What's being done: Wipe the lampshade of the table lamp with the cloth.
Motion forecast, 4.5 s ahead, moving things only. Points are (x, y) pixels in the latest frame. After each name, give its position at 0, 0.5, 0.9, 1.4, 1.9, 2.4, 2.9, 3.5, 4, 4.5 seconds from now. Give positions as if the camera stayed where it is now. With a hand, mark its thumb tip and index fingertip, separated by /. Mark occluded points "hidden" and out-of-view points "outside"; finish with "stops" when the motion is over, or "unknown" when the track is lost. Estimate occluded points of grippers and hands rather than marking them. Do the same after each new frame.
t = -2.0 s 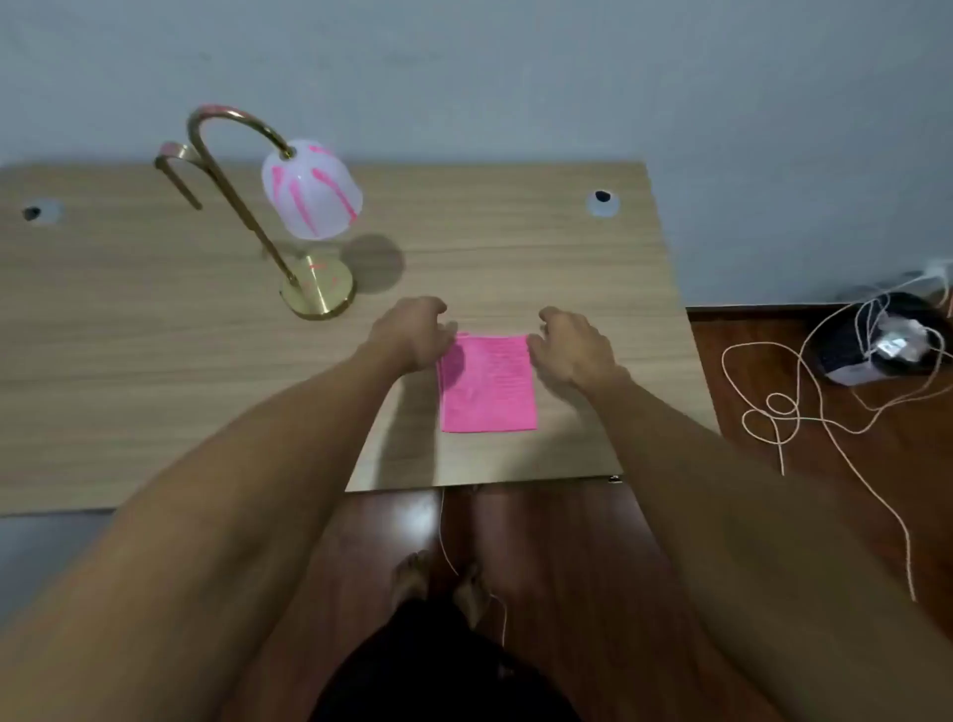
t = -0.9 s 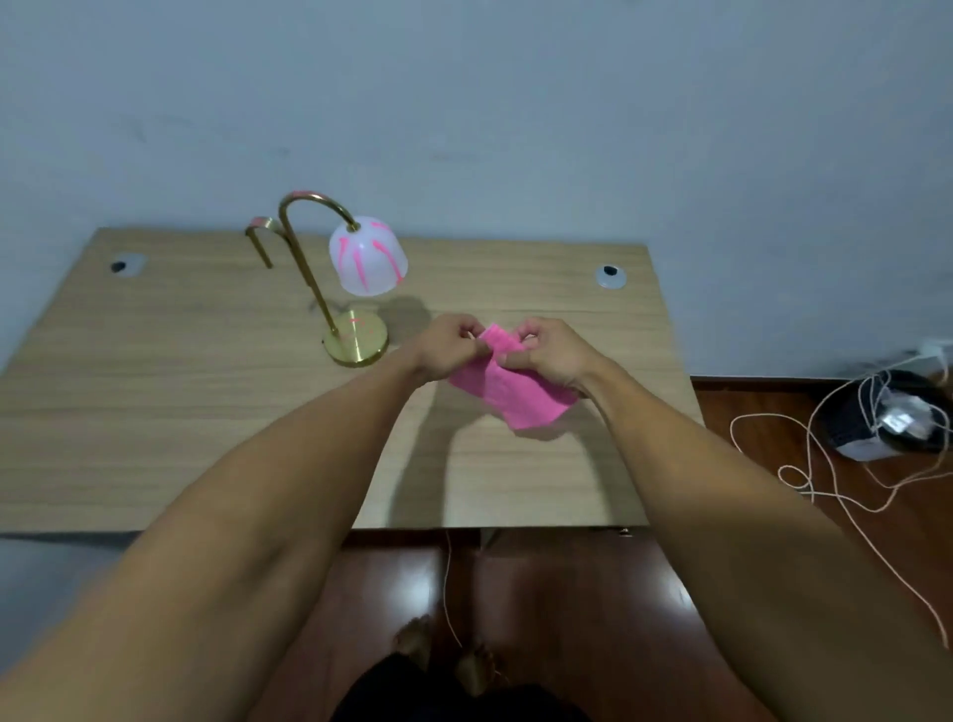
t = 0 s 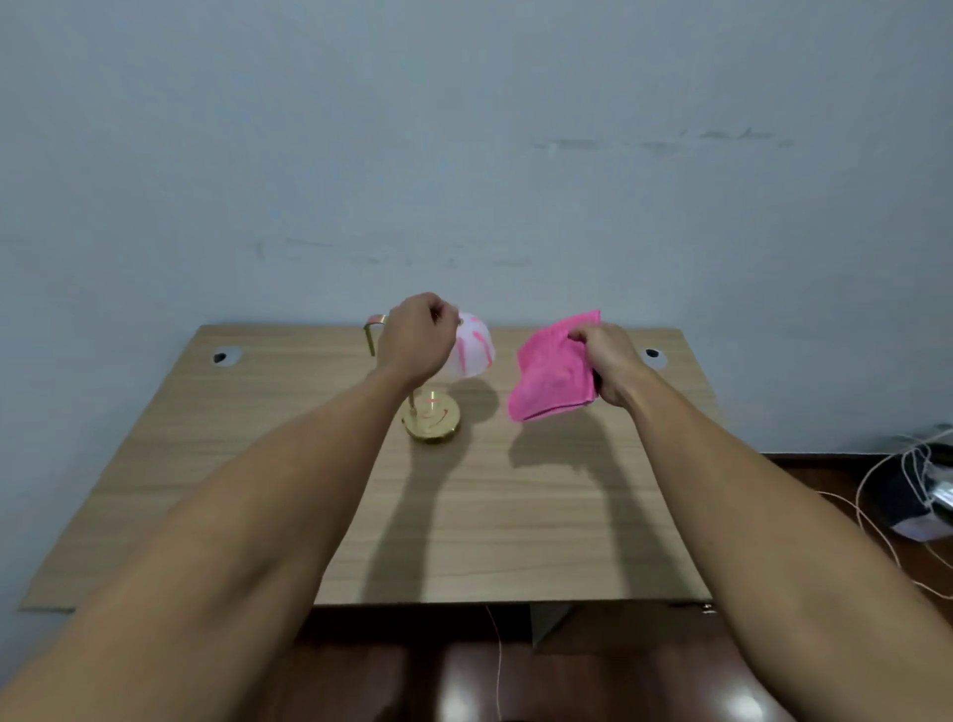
pink cloth: (554, 369) (485, 334) (463, 335) (472, 324) (471, 318) (483, 353) (479, 352) (461, 307) (477, 328) (483, 343)
left hand: (449, 309)/(450, 329) (405, 301)/(407, 296) (398, 298)/(398, 314) (403, 307)/(399, 316) stops
right hand: (570, 342)/(563, 342) (489, 303)/(477, 319) (466, 309)/(463, 302) (464, 316)/(461, 305) (473, 309)/(454, 311) (495, 330)/(479, 340) (489, 333)/(474, 343) (462, 298)/(438, 310) (451, 337)/(476, 315) (460, 343)/(488, 326)

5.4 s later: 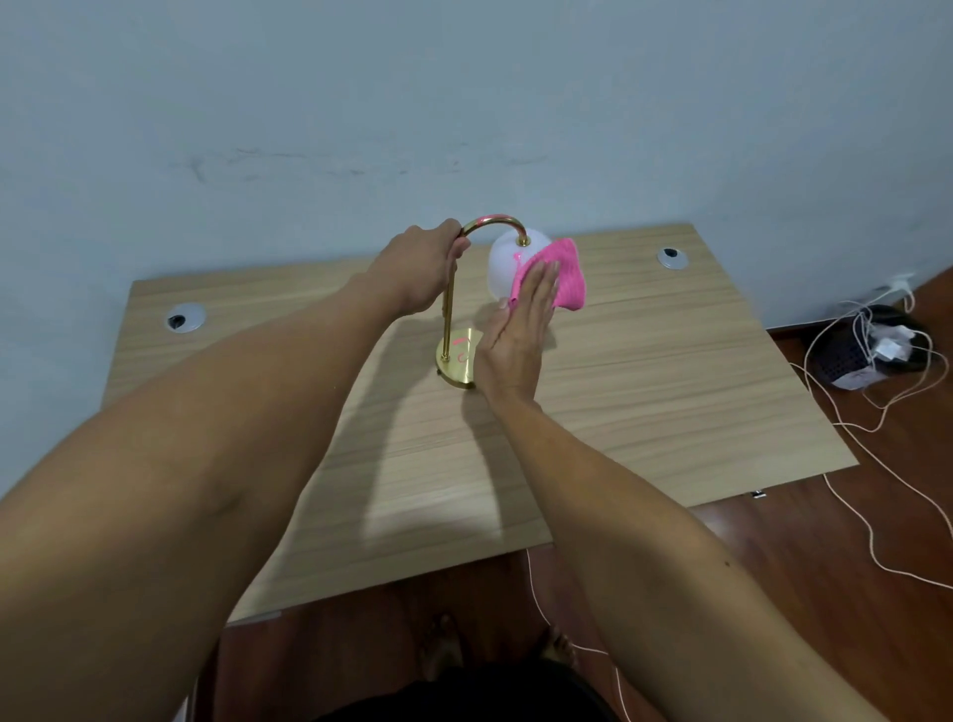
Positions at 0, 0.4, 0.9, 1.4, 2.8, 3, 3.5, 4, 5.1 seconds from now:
pink cloth: (548, 275) (533, 273) (523, 277) (522, 254) (554, 284) (552, 298) (569, 260) (559, 276) (583, 247)
right hand: (512, 303)/(544, 269) (495, 329)/(507, 282) (491, 335)/(497, 287) (488, 301)/(492, 253) (560, 270)/(561, 261) (519, 295)/(546, 261) (572, 261)/(556, 251) (555, 282)/(557, 267) (588, 247)/(557, 255)

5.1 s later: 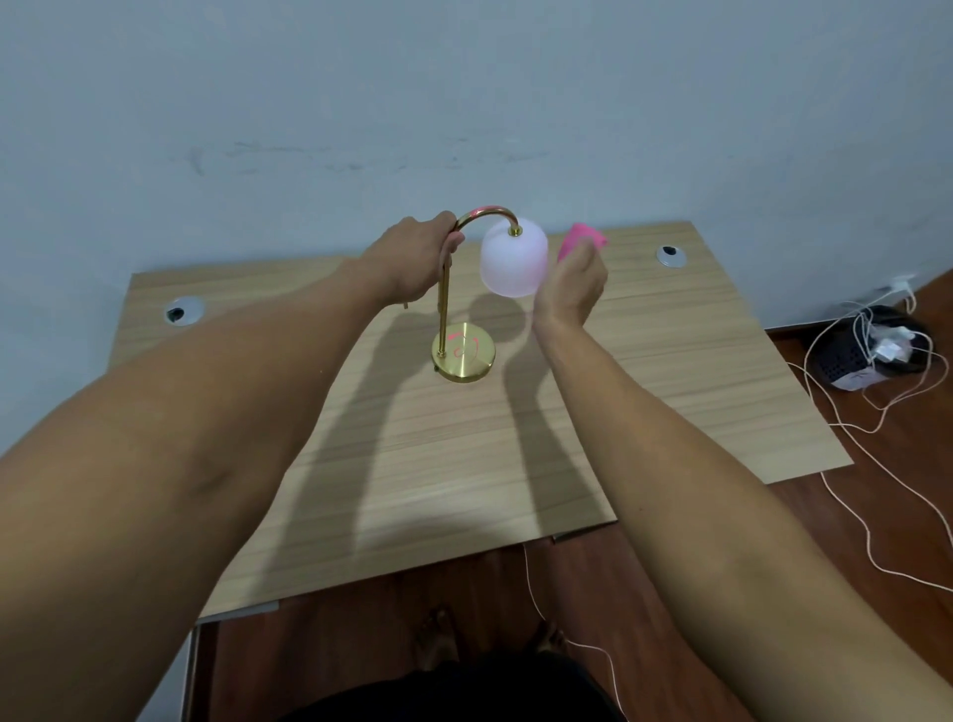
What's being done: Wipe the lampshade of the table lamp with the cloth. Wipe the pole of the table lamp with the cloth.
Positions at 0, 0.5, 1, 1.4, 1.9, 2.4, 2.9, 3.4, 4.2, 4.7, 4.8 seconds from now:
pink cloth: (578, 243) (556, 291) (508, 214) (490, 219) (484, 229) (487, 230) (488, 228) (497, 239) (464, 296) (457, 252) (457, 246)
left hand: (455, 228)/(446, 248) (456, 232)/(443, 251) (414, 305)/(406, 305) (408, 295)/(410, 311) (408, 296)/(409, 314) (403, 294)/(406, 315) (402, 295)/(404, 314) (404, 295)/(406, 315) (405, 296)/(408, 314) (400, 296)/(401, 316) (401, 295)/(400, 316)
right hand: (583, 243)/(553, 251) (594, 257)/(565, 264) (496, 188)/(475, 206) (472, 215)/(465, 204) (450, 281)/(441, 237) (452, 277)/(440, 226) (450, 270)/(442, 224) (458, 273)/(467, 219) (486, 251)/(480, 270) (477, 224)/(443, 235) (460, 240)/(436, 281)

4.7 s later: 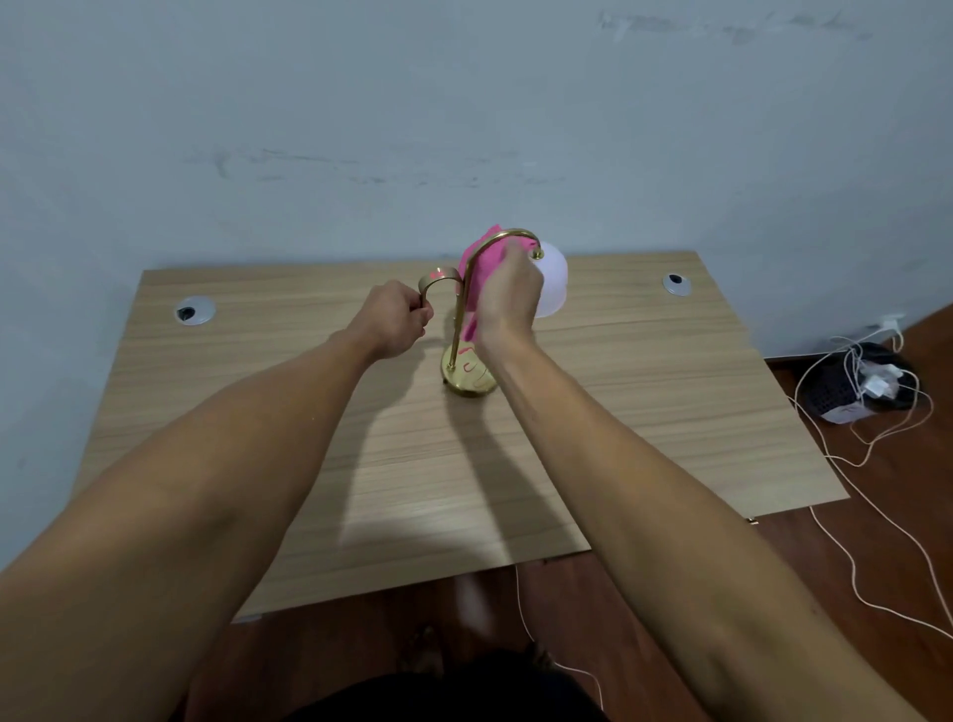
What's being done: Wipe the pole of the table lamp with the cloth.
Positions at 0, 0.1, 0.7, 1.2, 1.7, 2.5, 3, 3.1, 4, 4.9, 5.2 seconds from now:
pink cloth: (484, 272) (484, 266) (481, 279) (575, 224) (502, 268) (486, 373) (479, 273) (491, 259) (525, 240) (479, 336) (485, 321)
right hand: (507, 246)/(471, 255) (488, 260)/(461, 299) (504, 246)/(484, 266) (584, 224)/(541, 236) (458, 313)/(466, 266) (503, 333)/(479, 346) (509, 246)/(494, 246) (542, 261)/(529, 244) (501, 275)/(510, 227) (478, 326)/(463, 325) (503, 286)/(476, 303)

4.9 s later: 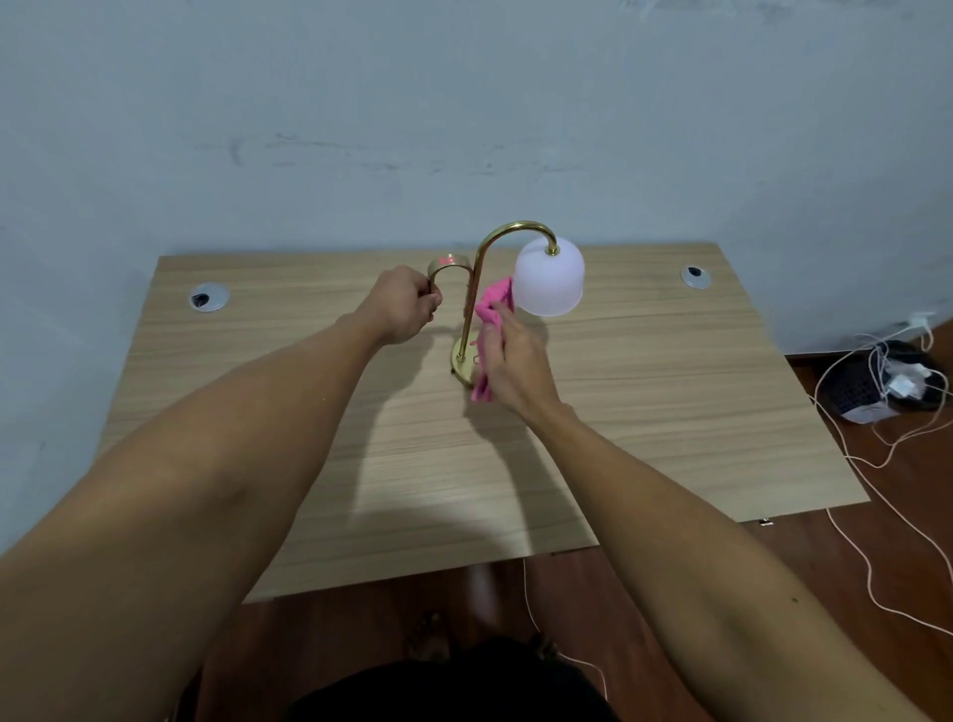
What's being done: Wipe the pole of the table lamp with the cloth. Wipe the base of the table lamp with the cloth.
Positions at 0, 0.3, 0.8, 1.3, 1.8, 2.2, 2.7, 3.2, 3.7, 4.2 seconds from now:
pink cloth: (491, 327) (497, 312) (495, 306) (463, 264) (462, 258) (460, 265) (463, 257) (469, 312) (574, 374) (499, 338)
left hand: (430, 296)/(429, 312) (431, 295)/(431, 313) (437, 300)/(437, 316) (415, 312)/(424, 324) (419, 312)/(423, 326) (422, 314)/(429, 329) (425, 314)/(430, 322) (434, 310)/(437, 316) (452, 345)/(435, 338) (469, 347)/(458, 341)
right hand: (490, 317)/(475, 316) (517, 277)/(489, 293) (531, 299)/(505, 296) (432, 302)/(431, 269) (439, 289)/(442, 256) (440, 298)/(437, 266) (441, 295)/(435, 261) (481, 314)/(468, 291) (584, 342)/(566, 351) (492, 311)/(490, 333)

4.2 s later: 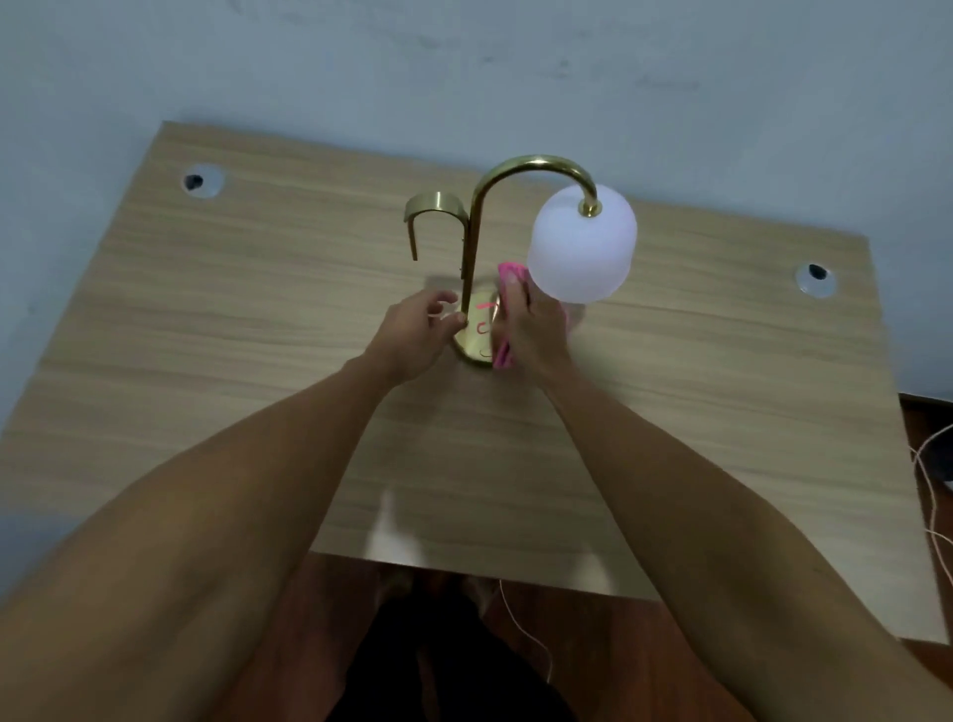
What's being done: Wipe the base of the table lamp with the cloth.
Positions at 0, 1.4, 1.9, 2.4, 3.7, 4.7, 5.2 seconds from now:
pink cloth: (508, 310) (518, 318) (524, 329) (521, 309) (511, 286) (497, 351) (555, 336)
right hand: (506, 273)/(499, 300) (488, 355)/(477, 325) (507, 364)/(492, 341) (494, 342)/(485, 321) (486, 312)/(479, 285) (436, 370)/(445, 340) (541, 363)/(543, 335)

